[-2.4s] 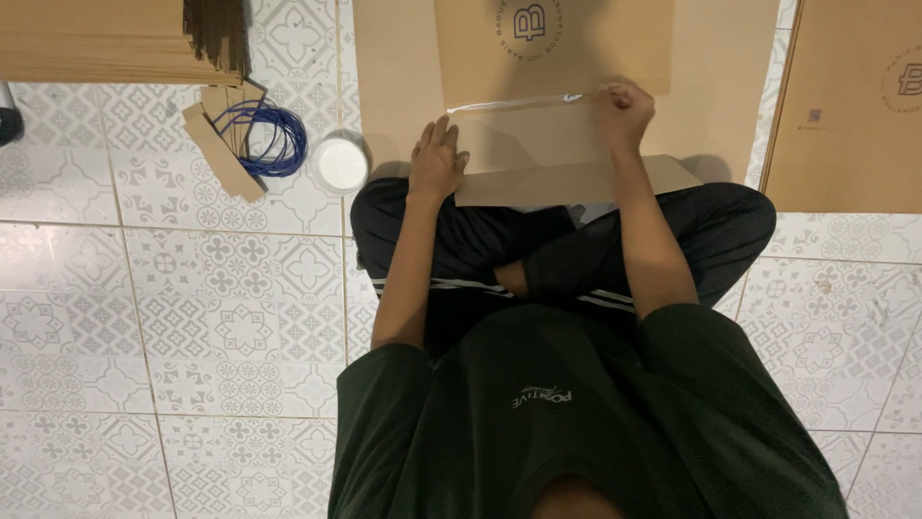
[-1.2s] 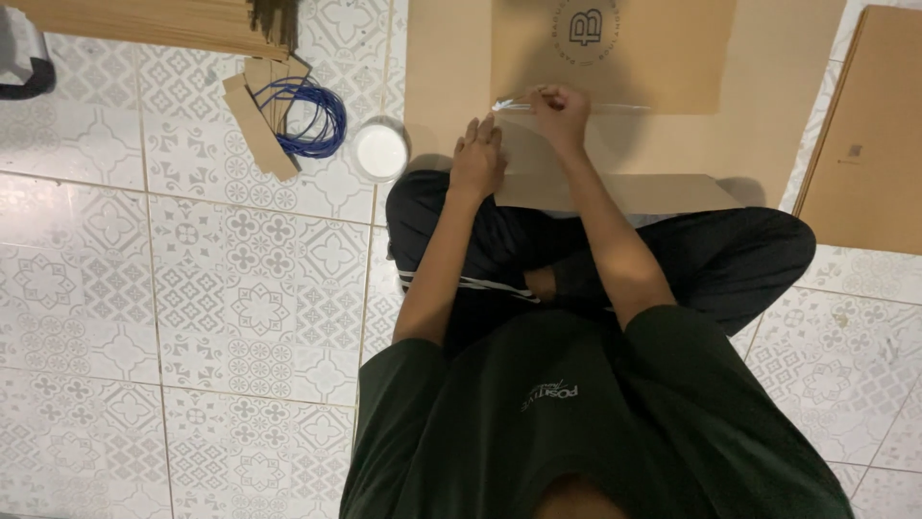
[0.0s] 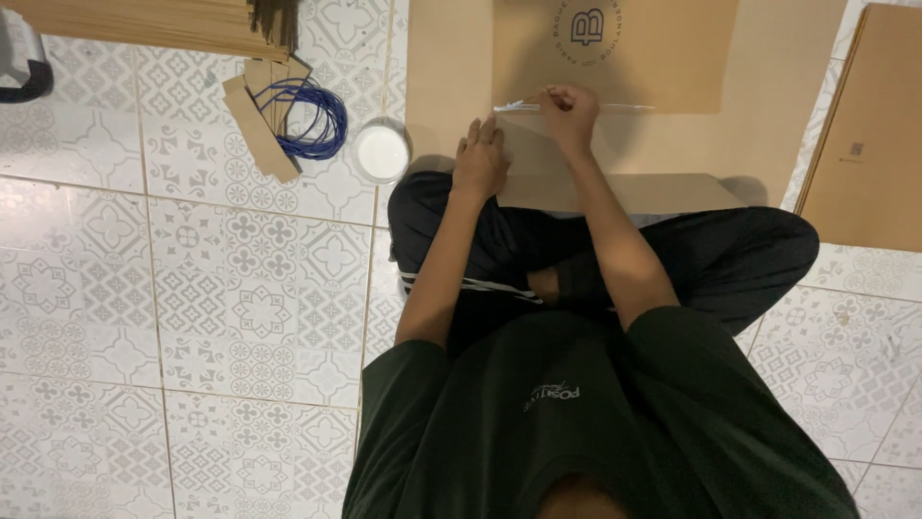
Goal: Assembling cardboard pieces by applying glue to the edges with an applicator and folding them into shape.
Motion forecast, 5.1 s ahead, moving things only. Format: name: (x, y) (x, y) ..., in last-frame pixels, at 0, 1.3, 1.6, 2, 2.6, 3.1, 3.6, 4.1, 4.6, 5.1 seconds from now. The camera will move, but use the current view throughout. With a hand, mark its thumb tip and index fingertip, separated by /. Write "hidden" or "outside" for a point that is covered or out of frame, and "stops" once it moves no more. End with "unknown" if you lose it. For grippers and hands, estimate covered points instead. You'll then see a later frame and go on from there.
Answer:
thin glue applicator stick: (530, 101) (521, 101) (567, 99) (623, 102) (725, 97) (614, 92) (572, 103) (550, 107) (522, 103) (518, 104)
left hand: (504, 159)/(496, 135) (506, 158)/(496, 135) (505, 159)/(497, 133) (506, 158)/(498, 128) (507, 156)/(501, 127) (514, 120)/(496, 97) (488, 95)/(487, 86) stops
right hand: (540, 92)/(542, 92) (534, 92)/(535, 92) (576, 92)/(572, 91) (635, 96)/(636, 99) (751, 96)/(746, 96) (634, 85)/(631, 88) (591, 94)/(589, 99) (566, 99)/(568, 101) (532, 96)/(533, 94) (529, 98)/(531, 94)

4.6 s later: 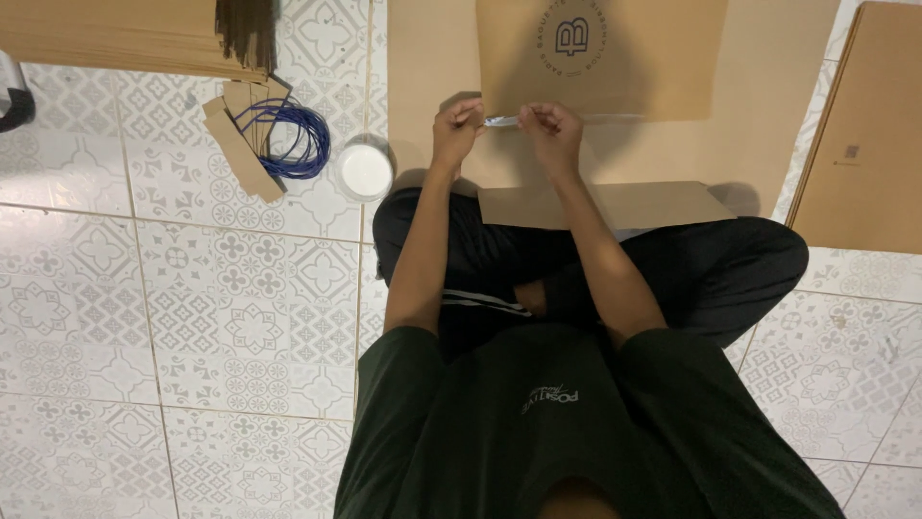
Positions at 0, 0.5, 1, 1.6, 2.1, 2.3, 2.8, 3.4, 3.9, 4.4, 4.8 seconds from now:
thin glue applicator stick: (513, 120) (509, 121) (516, 121) (559, 113) (682, 109) (679, 110) (706, 107) (685, 109) (694, 107) (689, 109) (536, 123)
right hand: (522, 113)/(524, 110) (520, 114)/(522, 111) (529, 110)/(528, 112) (574, 107)/(573, 108) (699, 101)/(697, 99) (693, 101)/(694, 99) (714, 99)/(716, 94) (695, 107)/(697, 100) (703, 105)/(703, 99) (702, 105)/(700, 104) (546, 119)/(547, 114)

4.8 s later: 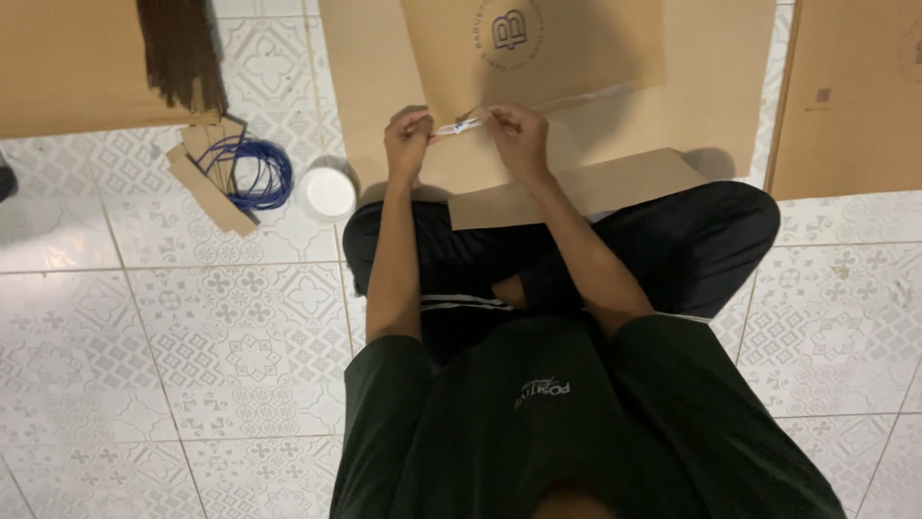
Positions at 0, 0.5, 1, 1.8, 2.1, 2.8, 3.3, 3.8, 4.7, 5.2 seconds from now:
thin glue applicator stick: (477, 121) (468, 124) (474, 123) (472, 125) (481, 123) (469, 123) (485, 121) (535, 113) (561, 107) (572, 100)
right hand: (485, 116)/(487, 110) (476, 117)/(476, 115) (479, 114)/(480, 112) (479, 116)/(479, 112) (488, 118)/(486, 114) (478, 112)/(477, 109) (491, 112)/(491, 109) (540, 109)/(539, 104) (569, 106)/(569, 100) (579, 99)/(581, 92)

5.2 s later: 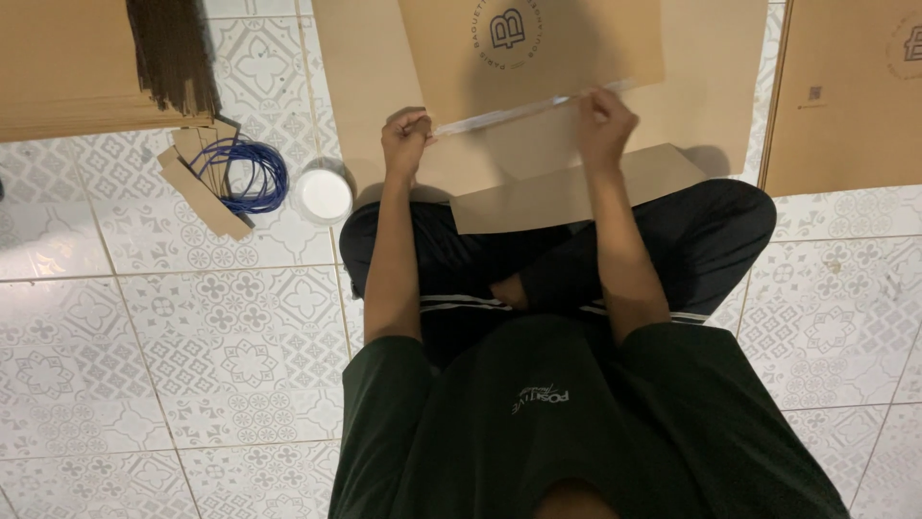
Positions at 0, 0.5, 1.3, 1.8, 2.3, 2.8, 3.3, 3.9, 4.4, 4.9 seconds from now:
thin glue applicator stick: (576, 97) (555, 103) (601, 90) (663, 36) (617, 78) (612, 80) (603, 85) (604, 86) (591, 92) (677, 64)
right hand: (583, 96)/(585, 88) (560, 106)/(559, 97) (607, 90)/(610, 84) (691, 33)/(688, 30) (630, 76)/(633, 66) (622, 74)/(623, 68) (611, 75)/(615, 76) (612, 79)/(616, 74) (598, 86)/(600, 81) (694, 64)/(695, 53)

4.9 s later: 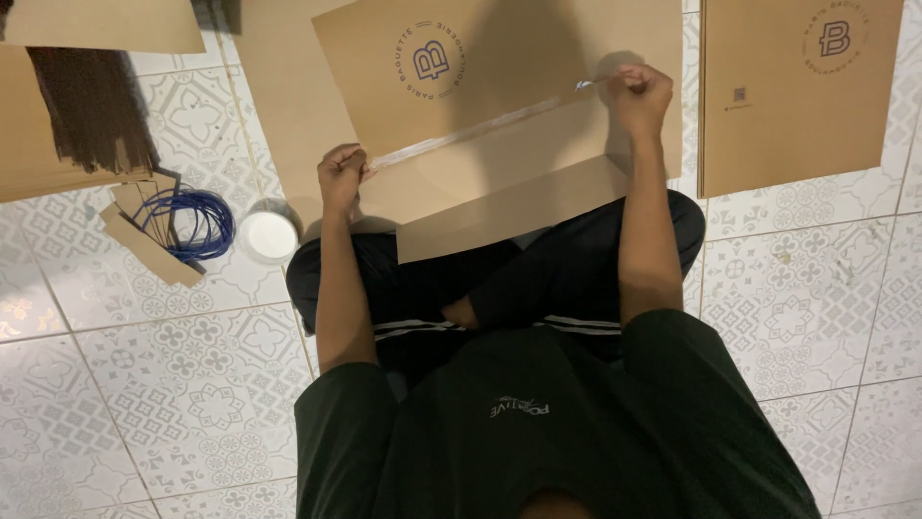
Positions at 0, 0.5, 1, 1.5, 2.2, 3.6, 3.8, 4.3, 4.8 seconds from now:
thin glue applicator stick: (601, 81) (595, 89) (592, 91) (604, 87) (596, 89) (600, 87) (600, 89) (597, 89) (562, 100)
right hand: (616, 80)/(616, 70) (610, 85)/(609, 78) (605, 89)/(603, 81) (616, 84)/(617, 75) (609, 85)/(608, 79) (621, 85)/(617, 82) (618, 83)/(616, 84) (617, 84)/(615, 78) (574, 94)/(571, 90)

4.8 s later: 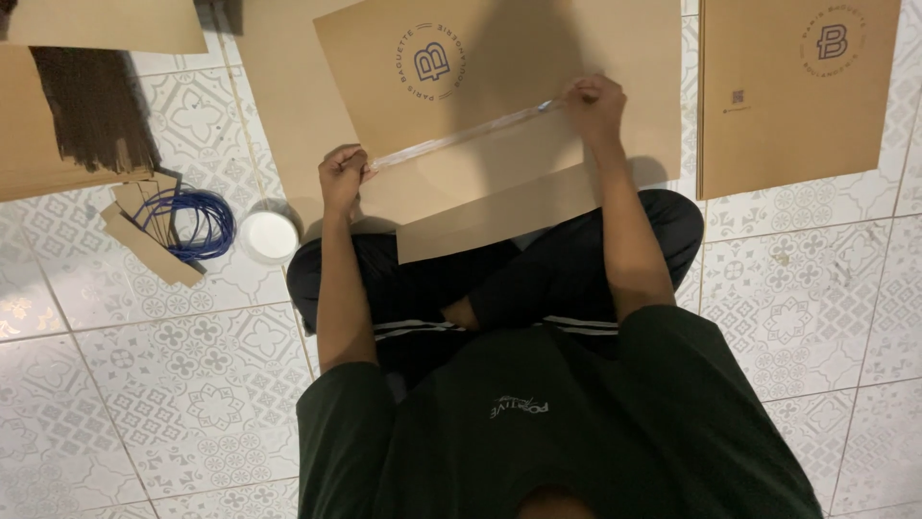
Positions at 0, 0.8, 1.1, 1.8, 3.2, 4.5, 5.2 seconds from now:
thin glue applicator stick: (560, 99) (465, 130) (409, 148) (462, 134) (283, 197) stops
brown paper bag sheet with logo: (478, 115) (469, 119) (468, 117) (465, 121) (448, 114) (460, 94) (460, 97)
left hand: (362, 154)/(367, 150) (357, 156)/(361, 148) (361, 153)/(361, 147) (359, 157)/(360, 150) (408, 214)/(403, 215) (398, 208)/(386, 154) (395, 209)/(362, 147)
right hand: (572, 93)/(569, 90) (471, 123)/(470, 118) (415, 140)/(417, 134) (474, 125)/(473, 121) (377, 156)/(372, 125) (449, 194)/(421, 162) (502, 162)/(494, 118)

